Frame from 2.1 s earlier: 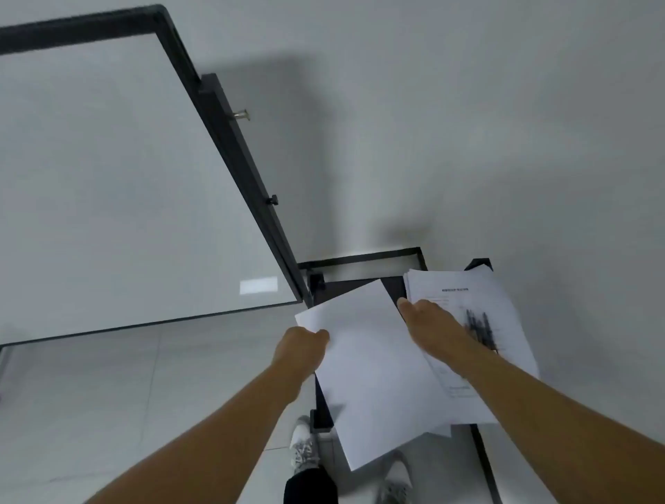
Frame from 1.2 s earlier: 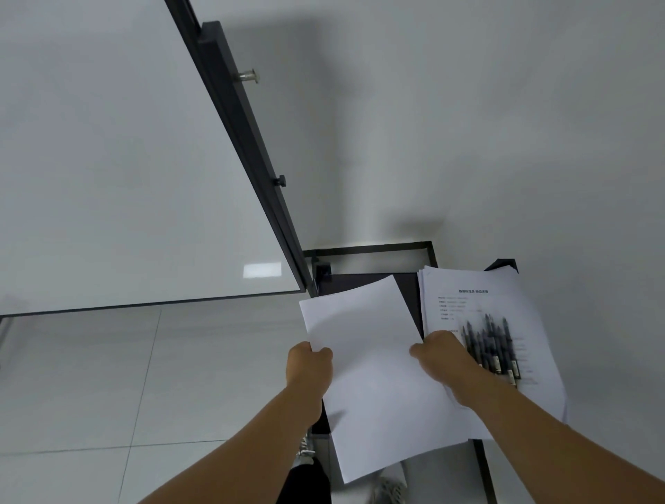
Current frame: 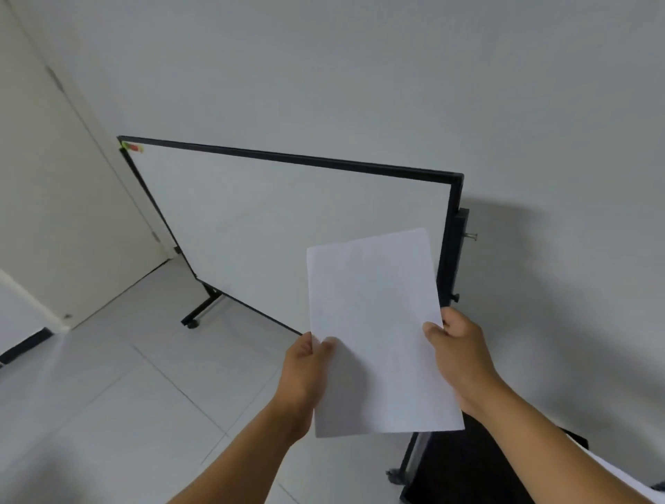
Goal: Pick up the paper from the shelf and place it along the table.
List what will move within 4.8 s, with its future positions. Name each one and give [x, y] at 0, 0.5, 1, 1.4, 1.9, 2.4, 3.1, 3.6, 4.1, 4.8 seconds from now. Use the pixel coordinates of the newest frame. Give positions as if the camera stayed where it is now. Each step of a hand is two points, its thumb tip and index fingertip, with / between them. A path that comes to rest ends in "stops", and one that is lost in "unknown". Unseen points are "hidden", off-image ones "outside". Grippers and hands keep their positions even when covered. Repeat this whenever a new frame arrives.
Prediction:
stack of white paper: [380, 336] [164, 305] outside outside outside outside outside outside outside outside
left hand: [333, 344]/[335, 357] [109, 333]/[119, 335] outside outside outside outside outside outside outside outside
right hand: [429, 328]/[431, 335] [218, 287]/[233, 296] outside outside outside outside outside outside outside outside

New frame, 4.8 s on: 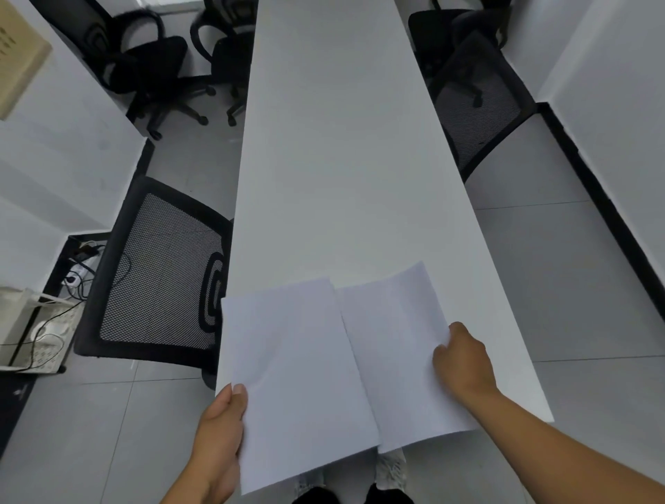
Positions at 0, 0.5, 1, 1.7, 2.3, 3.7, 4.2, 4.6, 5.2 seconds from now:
stack of white paper: [297, 379] [301, 377] [314, 363] [295, 348] [56, 385] [60, 152] [93, 124] [157, 139] [232, 152]
white paper sheet: [405, 355] [412, 352] [416, 353] [415, 342] stops
left hand: [246, 391]/[258, 386] [252, 382]/[260, 380] [261, 369]/[279, 369] [227, 362]/[249, 353] outside/[6, 406] [28, 140]/[45, 159] [86, 96]/[90, 112] [155, 109]/[154, 122] [234, 128]/[235, 137]
right hand: [448, 348]/[447, 346] [456, 346]/[464, 351] [448, 343]/[469, 339] [348, 323]/[345, 311] [121, 369]/[117, 359] [86, 158]/[79, 147] [104, 146]/[103, 137] [162, 165]/[166, 158] [233, 176]/[237, 168]

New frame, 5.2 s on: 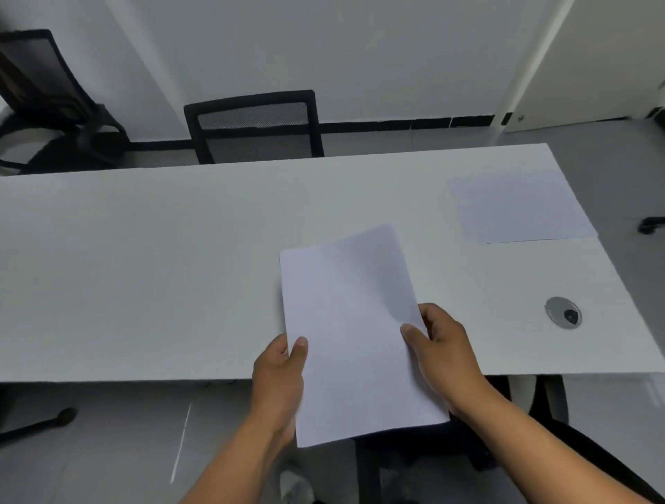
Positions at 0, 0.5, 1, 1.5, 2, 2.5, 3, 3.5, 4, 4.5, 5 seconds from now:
stack of white paper: [355, 335] [348, 336] [299, 334] [295, 334] [290, 329] [128, 371] [1, 389] [37, 330] [78, 320] [63, 322] [69, 320]
left hand: [301, 340]/[317, 339] [288, 336]/[307, 331] [248, 341]/[267, 339] [242, 342]/[261, 333] [225, 343]/[246, 329] [51, 389]/[82, 373] outside outside [25, 318]/[49, 317] [4, 321]/[27, 320] [9, 321]/[31, 318]
right hand: [408, 324]/[401, 315] [413, 322]/[404, 319] [433, 316]/[433, 324] [424, 316]/[427, 318] [366, 296]/[361, 317] [198, 353]/[211, 377] [72, 378]/[63, 404] [95, 321]/[91, 333] [130, 312]/[132, 331] [201, 302]/[197, 316] [209, 301]/[211, 314]

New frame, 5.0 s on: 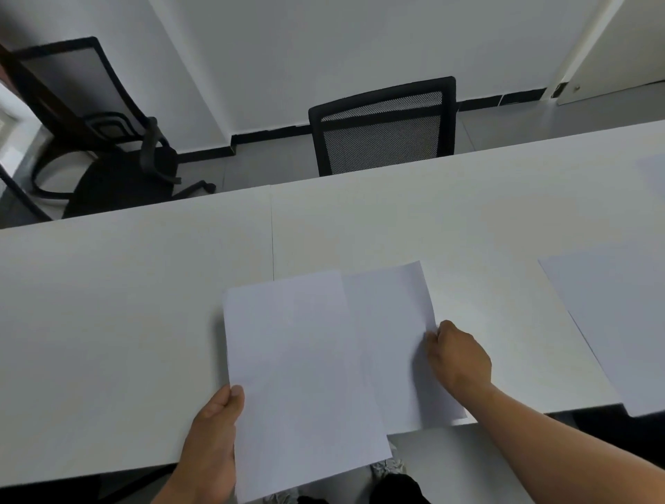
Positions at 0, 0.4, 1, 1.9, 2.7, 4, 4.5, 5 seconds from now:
stack of white paper: [300, 379] [303, 368] [197, 408] [47, 447] [96, 391] [53, 399] [16, 385] outside
white paper sheet: hidden hidden hidden hidden hidden [214, 365] [227, 355] [227, 355]
left hand: [241, 392]/[258, 383] [242, 382]/[260, 373] [128, 440]/[150, 423] outside/[1, 462] [31, 410]/[58, 400] outside/[10, 404] outside outside
right hand: [437, 333]/[444, 347] [434, 328]/[452, 341] [251, 368]/[280, 381] [103, 413]/[127, 427] [145, 365]/[163, 384] [219, 358]/[230, 360] [66, 345]/[93, 363] outside/[3, 384]

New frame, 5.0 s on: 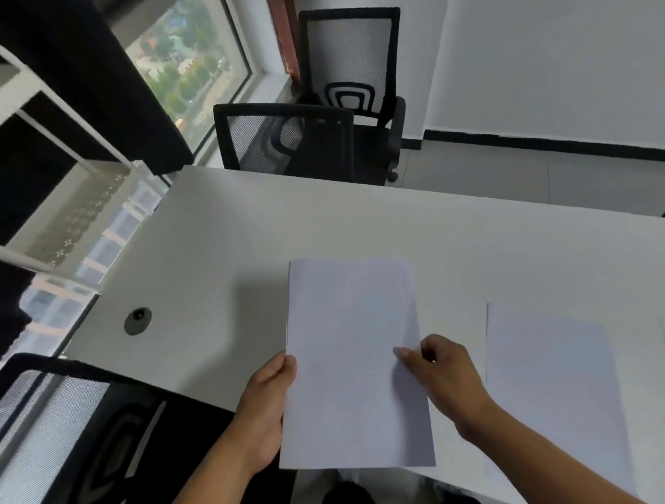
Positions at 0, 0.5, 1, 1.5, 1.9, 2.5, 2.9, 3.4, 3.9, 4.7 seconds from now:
stack of white paper: [354, 361] [289, 356] [254, 357] [226, 342] [213, 341] [238, 348] [258, 353] [461, 417] hidden hidden
white paper sheet: hidden hidden [278, 358] [312, 353] [317, 354] [328, 356] [342, 370] [298, 464] hidden hidden
left hand: [294, 362]/[311, 357] [236, 356]/[253, 352] [209, 353]/[225, 348] [187, 342]/[203, 336] [162, 338]/[180, 330] [187, 341]/[204, 335] [206, 336]/[226, 331] [375, 340]/[403, 343] unknown
right hand: [401, 347]/[427, 367] [333, 349]/[348, 373] [329, 359]/[340, 378] [360, 359]/[365, 373] [358, 357]/[365, 371] [354, 354]/[368, 364] [356, 353]/[377, 363] [652, 484]/[560, 423] unknown

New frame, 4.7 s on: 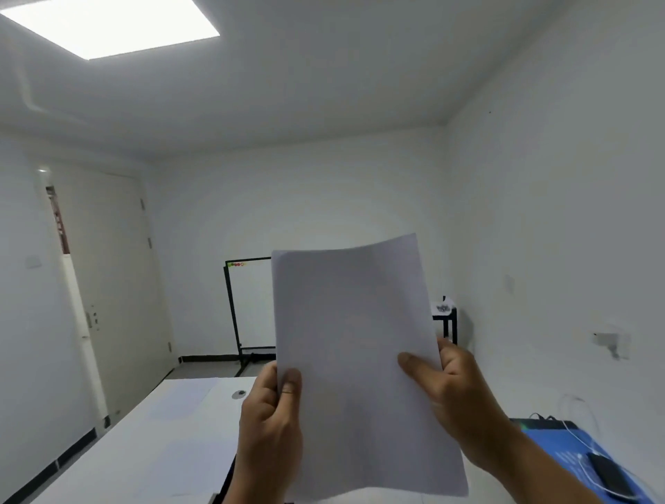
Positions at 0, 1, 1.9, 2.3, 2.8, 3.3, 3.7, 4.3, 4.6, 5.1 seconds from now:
stack of white paper: [362, 369] [364, 263] [330, 241] [312, 244] [275, 249] [231, 250] [188, 260] [113, 271] [62, 286] outside
left hand: [292, 372]/[308, 370] [336, 265]/[342, 262] [315, 244]/[318, 243] [299, 247]/[303, 248] [265, 251]/[267, 251] [220, 253]/[222, 253] [178, 263]/[181, 264] [108, 274]/[110, 275] [56, 294]/[57, 294] outside
right hand: [406, 356]/[395, 347] [382, 259]/[377, 255] [340, 237]/[338, 235] [320, 242]/[318, 240] [281, 246]/[279, 245] [236, 247]/[234, 246] [192, 256]/[190, 254] [114, 270]/[113, 269] [64, 282]/[62, 281] outside

